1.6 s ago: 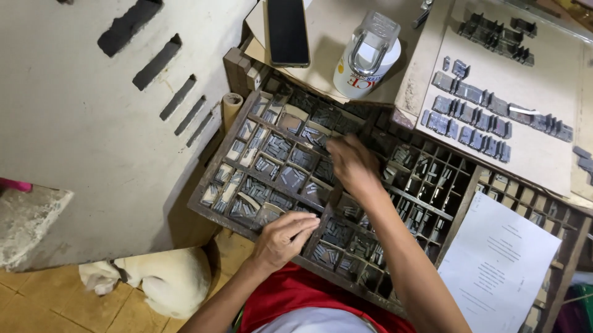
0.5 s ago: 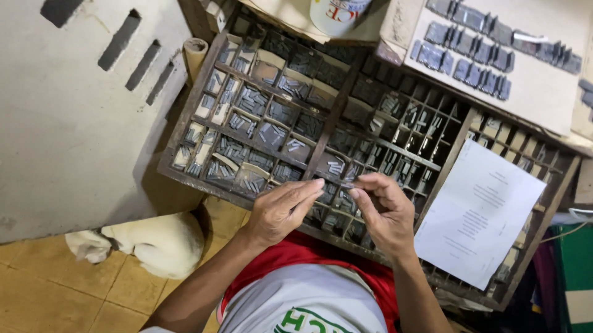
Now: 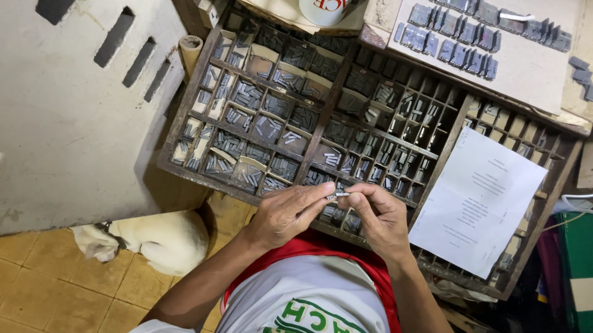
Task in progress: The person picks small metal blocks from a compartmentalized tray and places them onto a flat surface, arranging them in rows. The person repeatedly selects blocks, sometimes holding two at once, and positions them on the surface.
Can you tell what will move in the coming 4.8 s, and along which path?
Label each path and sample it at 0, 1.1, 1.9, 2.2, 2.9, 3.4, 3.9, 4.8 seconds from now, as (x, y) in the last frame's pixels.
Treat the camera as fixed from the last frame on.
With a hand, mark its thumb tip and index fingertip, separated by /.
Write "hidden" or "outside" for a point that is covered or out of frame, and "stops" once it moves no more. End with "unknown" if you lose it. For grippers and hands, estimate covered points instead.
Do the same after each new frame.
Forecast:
small bunch of metal type pieces: (339, 194) hidden (311, 210) (319, 209) (279, 184) hidden hidden (343, 199)
left hand: (328, 198)/(336, 187) (271, 209)/(277, 205) (291, 216)/(301, 211) (302, 217)/(310, 208) (287, 201)/(295, 194) (281, 191)/(282, 181) (279, 186)/(283, 181) (332, 206)/(347, 193)
right hand: (348, 194)/(343, 190) (321, 205)/(318, 199) (325, 215)/(326, 212) (329, 216)/(332, 201) (328, 162)/(327, 161) (253, 58)/(252, 57) (298, 136)/(298, 134) (347, 204)/(342, 204)

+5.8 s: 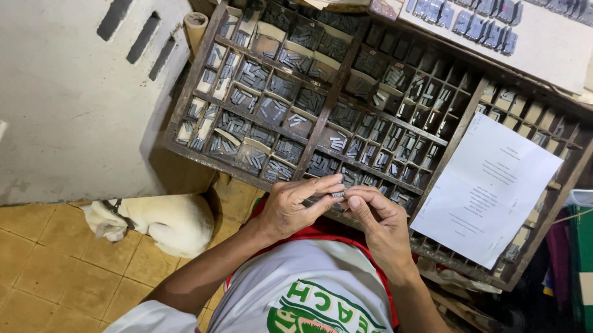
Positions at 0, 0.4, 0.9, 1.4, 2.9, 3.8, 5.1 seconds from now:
small bunch of metal type pieces: (338, 194) (380, 150) (453, 72) outside outside hidden hidden
left hand: (336, 193)/(343, 173) (334, 194)/(349, 173) (358, 216)/(358, 177) (309, 181)/(310, 154) (307, 184)/(311, 161) (305, 185)/(311, 164) (304, 181)/(312, 173)
right hand: (351, 198)/(342, 195) (348, 198)/(347, 192) (346, 196)/(349, 193) outside outside outside unknown

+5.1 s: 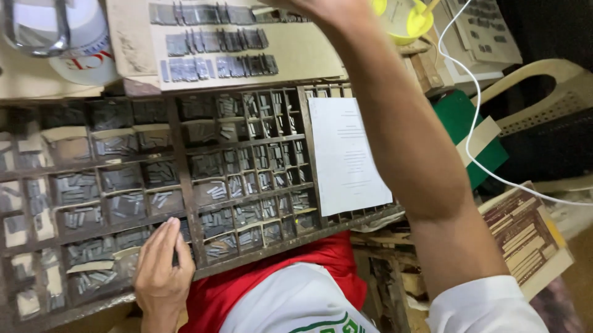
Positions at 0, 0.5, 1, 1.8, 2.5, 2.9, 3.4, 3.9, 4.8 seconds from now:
left hand: (175, 233)/(177, 222) (179, 236)/(185, 225) (169, 244)/(179, 224) (175, 241)/(186, 222) (219, 272)/(219, 262) (223, 274)/(223, 264) (220, 281)/(219, 267) (235, 237)/(227, 228) (247, 227)/(237, 209)

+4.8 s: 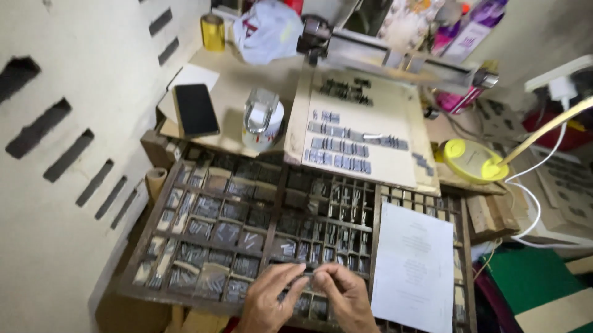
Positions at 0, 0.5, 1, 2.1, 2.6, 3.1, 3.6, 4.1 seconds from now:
small bunch of metal type pieces: (309, 273) hidden hidden hidden (292, 239) hidden hidden hidden
left hand: (309, 284)/(308, 264) (283, 276)/(290, 265) (278, 276)/(283, 259) (276, 242)/(277, 229) (283, 244)/(287, 239) (261, 250)/(266, 243) (245, 312)/(251, 297) (221, 320)/(229, 310)
right hand: (321, 274)/(315, 279) (441, 172)/(438, 168) (403, 133)/(397, 131) (348, 129)/(343, 130) (298, 242)/(293, 233) (305, 241)/(304, 227) (257, 300)/(254, 298) (221, 272)/(222, 270)

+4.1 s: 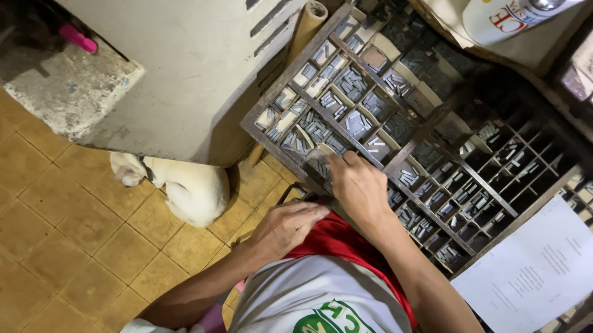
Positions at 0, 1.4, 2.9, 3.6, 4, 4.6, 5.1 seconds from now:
left hand: (319, 216)/(330, 211) (318, 211)/(329, 207) (385, 222)/(398, 214) (389, 222)/(401, 217) (390, 225)/(400, 215) (388, 220)/(403, 217) (389, 221)/(399, 213)
right hand: (332, 167)/(331, 165) (332, 161)/(330, 159) (393, 227)/(388, 219) (400, 223)/(394, 221) (396, 226)/(390, 219) (400, 223)/(390, 221) (403, 230)/(390, 223)

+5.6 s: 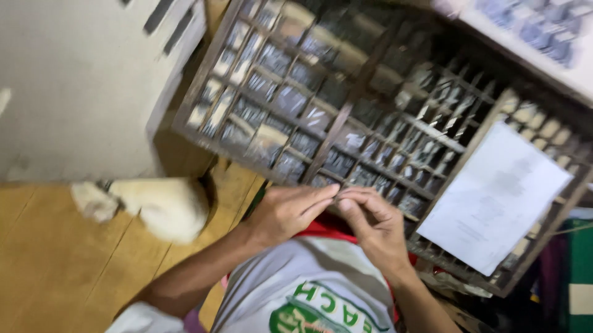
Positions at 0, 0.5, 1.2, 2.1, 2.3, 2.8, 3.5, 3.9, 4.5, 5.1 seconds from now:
left hand: (328, 201)/(334, 187) (343, 198)/(350, 161) (309, 168)/(316, 146) (310, 171)/(316, 149) (311, 172)/(316, 149) (307, 175)/(313, 152) (306, 171)/(312, 152) (305, 172)/(312, 152) (303, 176)/(305, 158) (301, 174)/(303, 159)
right hand: (343, 204)/(335, 200) (411, 176)/(409, 171) outside outside outside outside outside outside outside outside

